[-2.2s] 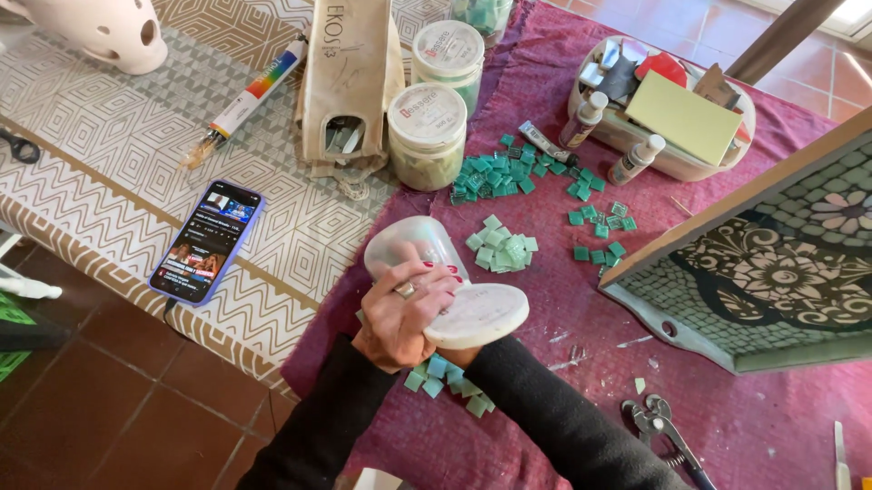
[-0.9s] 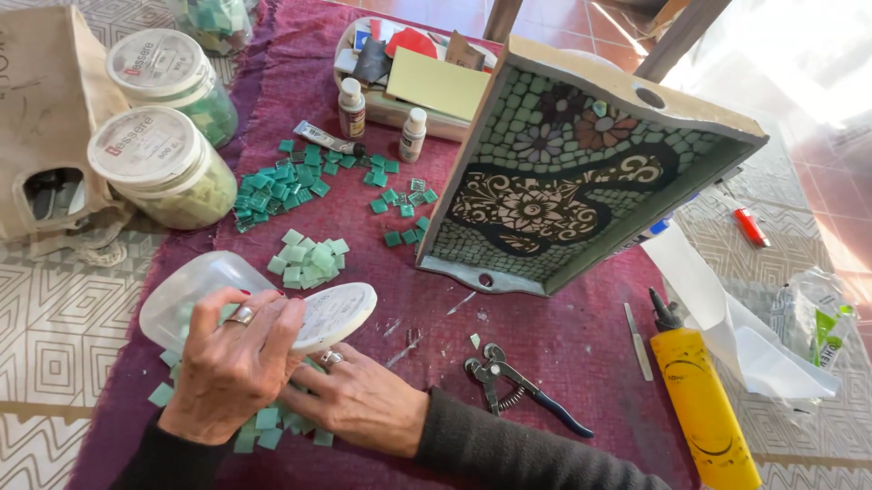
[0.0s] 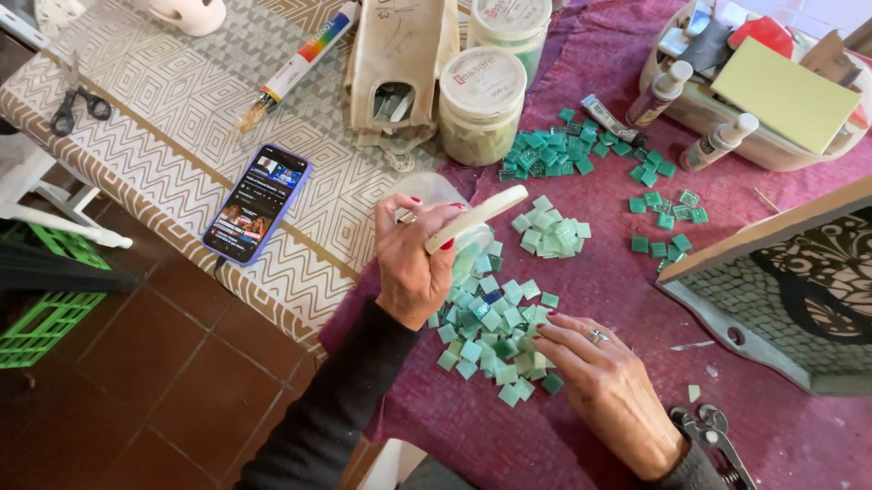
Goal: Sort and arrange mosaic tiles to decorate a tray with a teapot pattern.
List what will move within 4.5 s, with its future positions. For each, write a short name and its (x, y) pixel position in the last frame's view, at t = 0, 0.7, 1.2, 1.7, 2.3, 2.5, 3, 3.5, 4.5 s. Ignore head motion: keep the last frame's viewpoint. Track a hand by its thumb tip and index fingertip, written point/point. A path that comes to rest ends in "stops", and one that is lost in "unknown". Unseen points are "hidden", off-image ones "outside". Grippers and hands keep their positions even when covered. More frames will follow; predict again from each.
clear plastic jar: (439, 222) (420, 188) (410, 197) (410, 197) (410, 197) (410, 197) (410, 197) (410, 197) (403, 205)
white round jar lid: (477, 219) (493, 241) (461, 255) (462, 250) (462, 250) (462, 250) (462, 250) (462, 250) (427, 175)
pile of mixed green mosaic tiles: (493, 331) (501, 336) (501, 336) (505, 330) (466, 332) (468, 331) (473, 327) (471, 325) (474, 317)
pale green square tile: hidden hidden (550, 358) (570, 298) hidden hidden hidden hidden hidden
left hand: (459, 233)/(461, 211) (473, 227)/(495, 194) (455, 291)/(495, 256) (475, 348)/(483, 341) (417, 354)/(439, 352) (378, 306)/(390, 289) (428, 358)/(432, 337) (428, 322)/(446, 310) (397, 189)/(391, 162)
right hand: (559, 373)/(535, 343) (582, 389)/(569, 366) (555, 374)/(557, 350) (579, 312)/(578, 302) (493, 381)/(478, 327) (498, 395)/(491, 328) (490, 407)/(488, 324) (501, 389)/(494, 326) (539, 294)/(540, 289)

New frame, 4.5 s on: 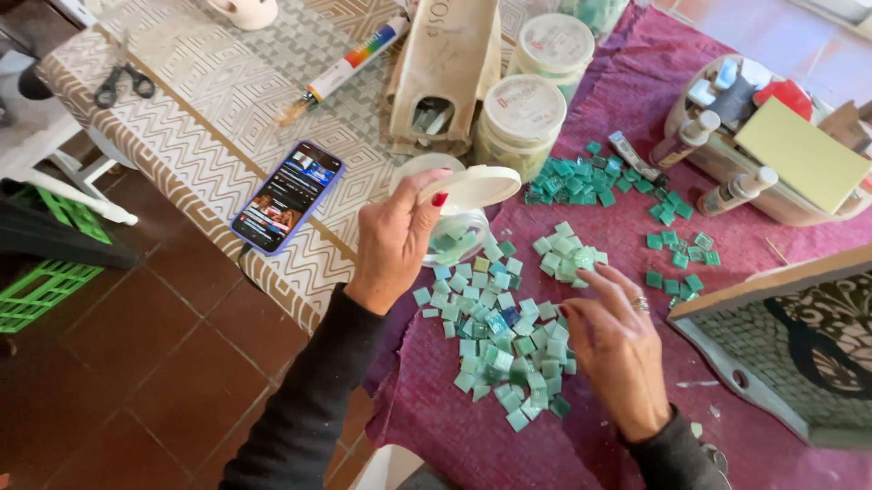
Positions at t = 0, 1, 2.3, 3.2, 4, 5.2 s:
white round jar lid: (470, 188) (361, 130) (403, 159) stops
pile of mixed green mosaic tiles: (497, 331) (490, 328) (484, 315) (473, 312) (482, 332) (514, 333)
left hand: (446, 197)/(444, 171) (341, 145)/(357, 150) (437, 328)/(462, 280) (444, 341)/(465, 308) (445, 312)/(467, 274) (478, 318)/(489, 294)
right hand: (564, 315)/(566, 310) (542, 366)/(554, 318) (486, 413)/(508, 307) (467, 396)/(483, 299) (472, 363)/(493, 281) (522, 435)/(535, 358)

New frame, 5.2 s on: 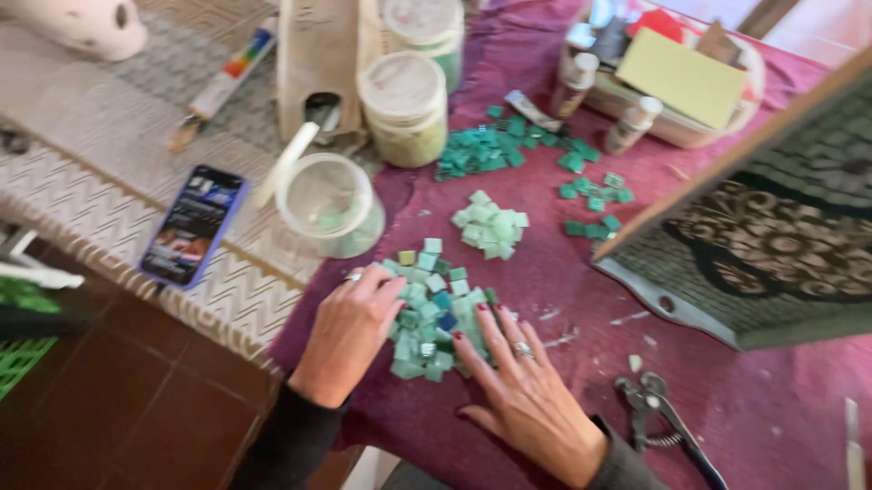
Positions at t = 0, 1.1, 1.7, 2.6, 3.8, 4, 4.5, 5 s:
pile of mixed green mosaic tiles: (436, 313) (436, 313) (433, 317) (431, 332) (412, 307) (413, 310) (439, 329) (439, 329)
pale green square tile: hidden (469, 312) (494, 251) hidden hidden hidden hidden hidden
pale green square tile: hidden hidden hidden hidden (518, 289) (508, 242) (517, 241) (517, 241)
left hand: (395, 307)/(400, 281) (397, 302)/(402, 273) (411, 282)/(407, 292) (459, 251)/(454, 272) (475, 320)/(473, 319) (486, 318)/(484, 319) (463, 241)/(464, 247) (400, 291)/(433, 262)
right hand: (464, 410)/(456, 333) (478, 318)/(469, 302) (508, 260)/(509, 246) (520, 262)/(523, 252) (521, 298)/(526, 294) (518, 260)/(511, 247) (537, 324)/(531, 308) (521, 344)/(518, 324)

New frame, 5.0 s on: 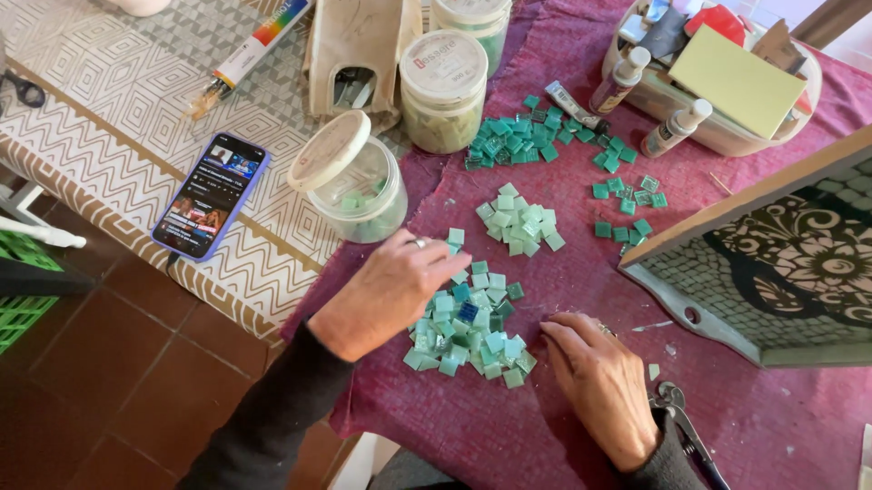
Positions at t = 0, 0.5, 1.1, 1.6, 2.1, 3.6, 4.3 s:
pile of mixed green mosaic tiles: (466, 317) (444, 295) (438, 297) (441, 297) (433, 295) (440, 289) (453, 300)
left hand: (430, 280)/(468, 254) (478, 356)/(487, 349) (492, 373)/(488, 368) (504, 364)/(501, 365) (499, 373)/(508, 369) (465, 343)/(473, 341) (436, 337)/(435, 345)
right hand: (547, 346)/(546, 326) (557, 359)/(550, 341) (524, 402)/(532, 398) (504, 411)/(509, 397) (498, 429)/(499, 395) (523, 355)/(524, 332) (530, 388)/(501, 369)

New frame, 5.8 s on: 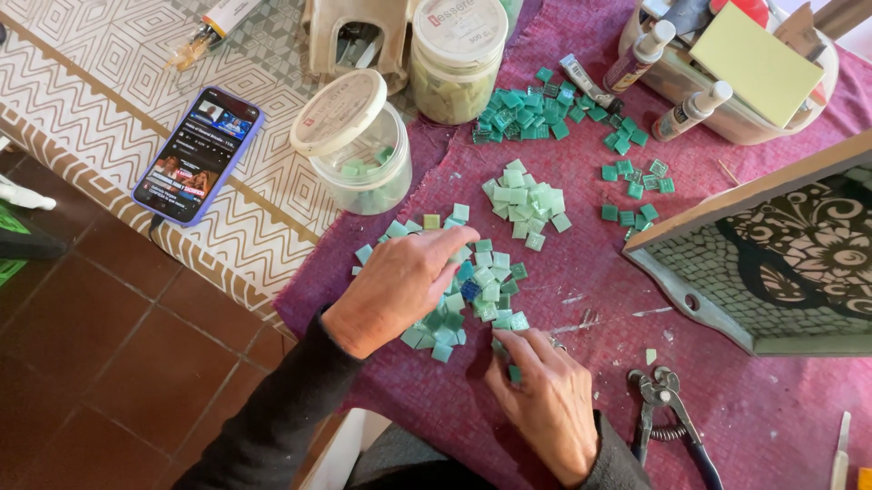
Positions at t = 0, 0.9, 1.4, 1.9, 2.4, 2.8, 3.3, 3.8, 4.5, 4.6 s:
pile of mixed green mosaic tiles: (456, 286) (459, 291) (459, 291) (459, 291) (459, 291) (459, 291) (447, 271) (455, 277) stops
left hand: (453, 270)/(466, 248) (485, 270)/(471, 274) (526, 186)/(523, 200) (494, 180)/(537, 153) (392, 230)/(422, 192) (363, 277)/(366, 256) (361, 263)/(361, 251) (363, 259)/(370, 243) (400, 285)/(415, 269) (408, 293)/(424, 278)
right hand: (496, 364)/(497, 331) (502, 280)/(504, 251) (555, 217)/(555, 212) (565, 213)/(565, 165) (520, 305)/(511, 281) (511, 317)/(501, 294) (442, 367)/(420, 324) (483, 365)/(477, 301) (496, 366)/(488, 340) (493, 334)/(484, 312)

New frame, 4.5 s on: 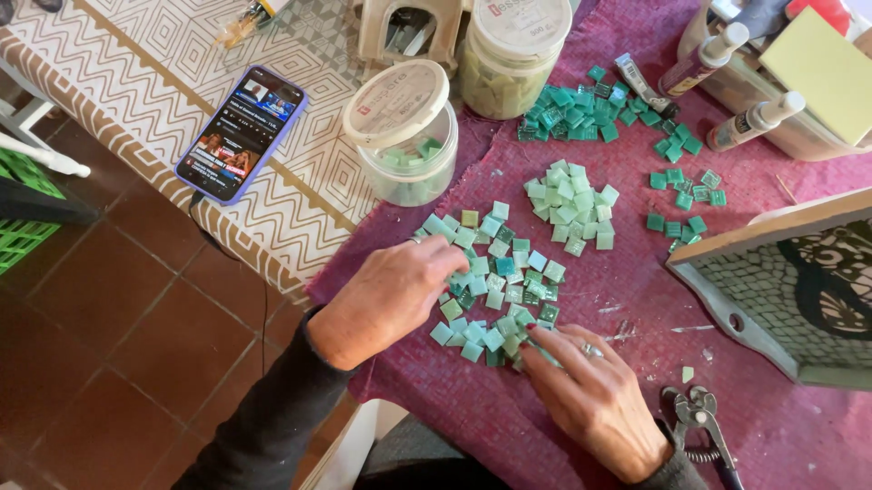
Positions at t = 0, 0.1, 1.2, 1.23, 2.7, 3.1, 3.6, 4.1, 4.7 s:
pile of mixed green mosaic tiles: (490, 283) (491, 283) (514, 290) (514, 292) (513, 292) (517, 292) (489, 276) (509, 297) (509, 297)
pale green square tile: hidden hidden hidden hidden hidden (572, 356) (591, 366) (583, 314) hidden
left hand: (441, 281)/(458, 267) (448, 290)/(466, 276) (491, 296)/(506, 299) (494, 295)/(510, 298) (504, 288)/(491, 288) (520, 293)/(519, 286) (536, 352)/(547, 350) (487, 308)/(518, 305) (477, 244)/(481, 228)
right hand: (531, 373)/(526, 347) (531, 341)/(525, 317) (663, 268)/(637, 272) (663, 268)/(635, 278) (566, 358)/(570, 342) (585, 382)/(576, 365) (613, 382)/(601, 381) (598, 330)/(594, 321) (605, 225)/(587, 207)

